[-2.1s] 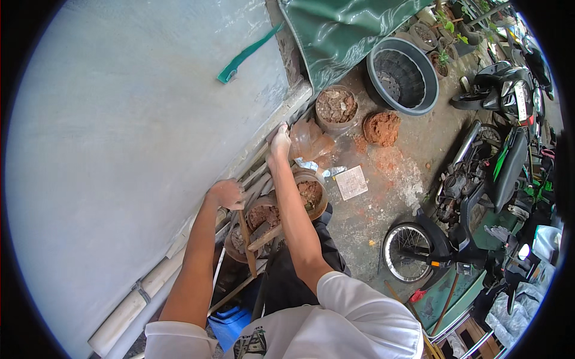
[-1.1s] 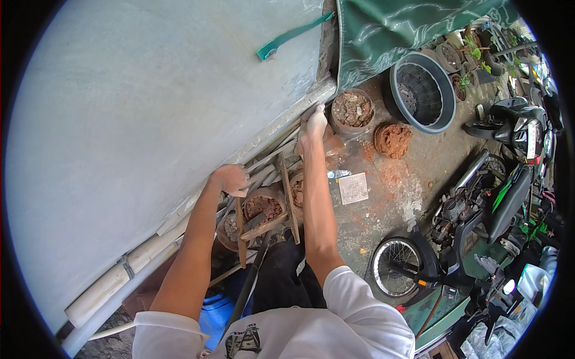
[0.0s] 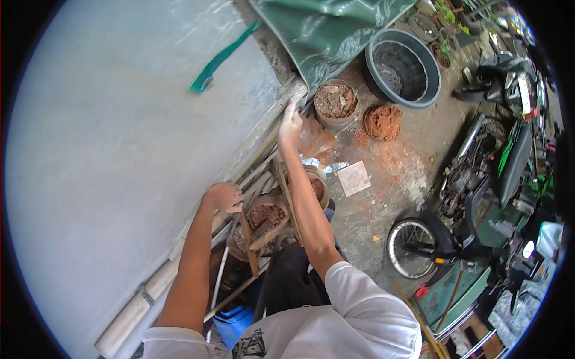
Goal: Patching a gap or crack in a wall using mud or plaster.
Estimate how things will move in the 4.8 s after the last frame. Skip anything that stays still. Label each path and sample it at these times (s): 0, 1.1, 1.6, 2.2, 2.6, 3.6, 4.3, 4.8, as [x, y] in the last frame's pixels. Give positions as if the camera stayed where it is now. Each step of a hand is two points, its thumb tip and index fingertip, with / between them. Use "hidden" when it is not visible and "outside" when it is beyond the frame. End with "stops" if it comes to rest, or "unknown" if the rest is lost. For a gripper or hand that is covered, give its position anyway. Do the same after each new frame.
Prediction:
small piece of sandpaper: [294, 101] [260, 140] [254, 149] [249, 157] [253, 153] [252, 153] [247, 158] [251, 152]
right hand: [294, 103]/[288, 102] [268, 137]/[257, 142] [248, 151]/[239, 156] [248, 158]/[237, 163] [253, 153]/[241, 160] [254, 153]/[243, 158] [245, 158]/[230, 161] [253, 152]/[240, 154]

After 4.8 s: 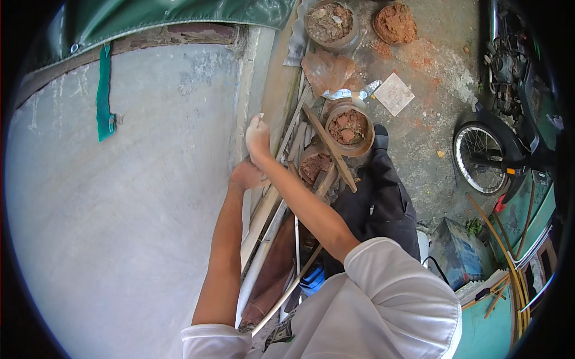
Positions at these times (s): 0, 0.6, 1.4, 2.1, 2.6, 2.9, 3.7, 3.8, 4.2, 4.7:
small piece of sandpaper: [258, 118] [260, 100] [257, 88] [260, 92] [264, 82] [257, 79] [261, 80] [257, 83] [265, 66] [258, 63]
right hand: [258, 117]/[250, 125] [256, 104]/[248, 115] [252, 89]/[248, 104] [257, 95]/[250, 107] [260, 80]/[255, 93] [259, 77]/[255, 93] [255, 83]/[250, 97] [255, 82]/[253, 95] [261, 67]/[255, 75] [258, 59]/[252, 73]

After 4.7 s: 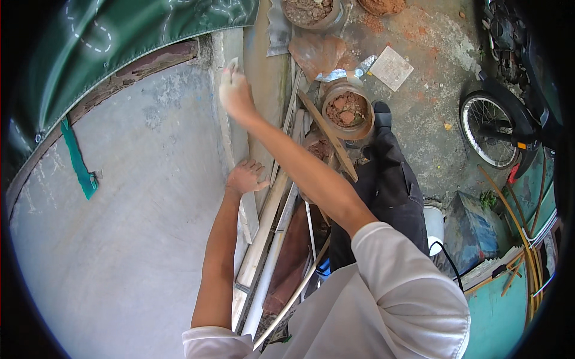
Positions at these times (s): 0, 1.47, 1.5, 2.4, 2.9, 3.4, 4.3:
small piece of sandpaper: [233, 66] [234, 34] [235, 33] [234, 45] [233, 54] [234, 57] [234, 65]
right hand: [231, 62]/[229, 76] [231, 26]/[229, 34] [231, 24]/[229, 32] [236, 28]/[235, 38] [230, 49]/[236, 48] [229, 63]/[230, 68] [233, 73]/[236, 75]

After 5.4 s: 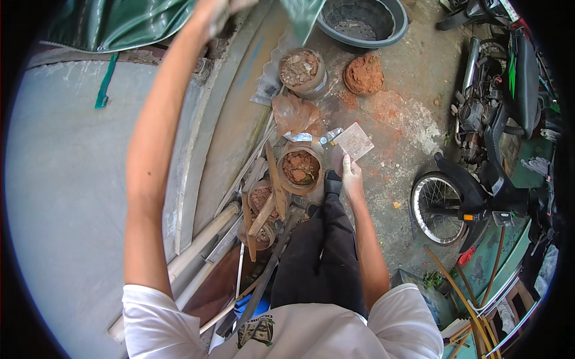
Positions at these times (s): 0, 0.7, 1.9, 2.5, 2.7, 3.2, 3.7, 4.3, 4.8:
small piece of sandpaper: [339, 160] [322, 143] hidden hidden hidden [242, 58] [227, 71] stops
green tarpaulin: [135, 22] outside [87, 53] [79, 27] [67, 42] [72, 42] [76, 33] [78, 34] [87, 29]
left hand: outside outside [178, 2]/outside outside outside outside [201, 0]/outside [197, 18]/outside [191, 28]/outside
right hand: [347, 156]/[340, 159] [329, 145]/[322, 145] outside outside outside [239, 59]/[234, 70] [224, 69]/[220, 82] [223, 73]/[219, 85] [221, 70]/[214, 82]

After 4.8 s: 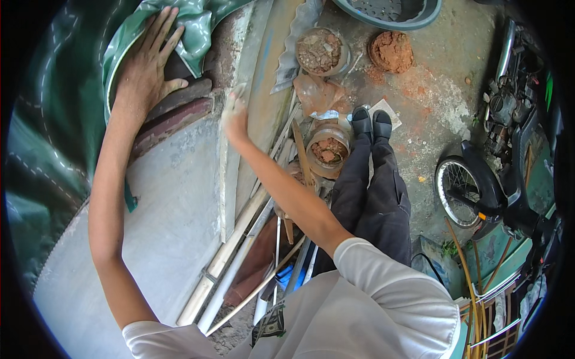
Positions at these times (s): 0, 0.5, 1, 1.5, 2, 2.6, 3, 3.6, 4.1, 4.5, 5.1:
small piece of sandpaper: [239, 91] [239, 87] [249, 86] [246, 82] [238, 78] [249, 77] [250, 74] [251, 66] [249, 56] [254, 47] [255, 34]
green tarpaulin: [63, 126] [68, 99] [72, 93] [72, 90] [76, 73] [81, 64] [78, 80] [81, 75] [82, 66] stops
left hand: [183, 85]/[187, 20] [192, 68]/[185, 21] [189, 69]/[187, 21] [189, 66]/[185, 21] [186, 66]/[186, 19] [190, 66]/[188, 19] stops
right hand: [233, 93]/[229, 103] [240, 86]/[233, 96] [242, 87]/[233, 97] [242, 78]/[233, 96] [242, 75]/[235, 89] [243, 77]/[234, 83] [245, 74]/[236, 86] [247, 65]/[240, 77] [247, 53]/[240, 67] [248, 48]/[240, 59] [247, 38]/[241, 47]

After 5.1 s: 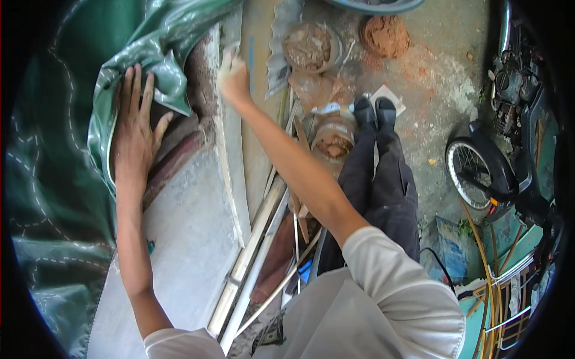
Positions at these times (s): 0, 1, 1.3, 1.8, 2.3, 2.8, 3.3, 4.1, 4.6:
small piece of sandpaper: [232, 51] [224, 59] [232, 48] [236, 43] [225, 67] [224, 67] [227, 74] [231, 89] [235, 106]
green tarpaulin: [68, 153] [66, 136] [67, 137] [67, 145] [66, 149] [62, 164] [58, 175] [59, 153] [66, 145]
left hand: [168, 113]/[152, 70] [167, 113]/[151, 70] [171, 113]/[154, 70] [169, 114]/[152, 71] [171, 111]/[153, 70] [186, 110]/[159, 79] [172, 100]/[146, 77] stops
right hand: [224, 58]/[221, 67] [224, 53]/[221, 60] [225, 51]/[219, 66] [225, 50]/[218, 64] [217, 80]/[219, 92] [218, 77]/[222, 87] [224, 82]/[228, 96] [228, 89]/[224, 105] [237, 103]/[232, 114]

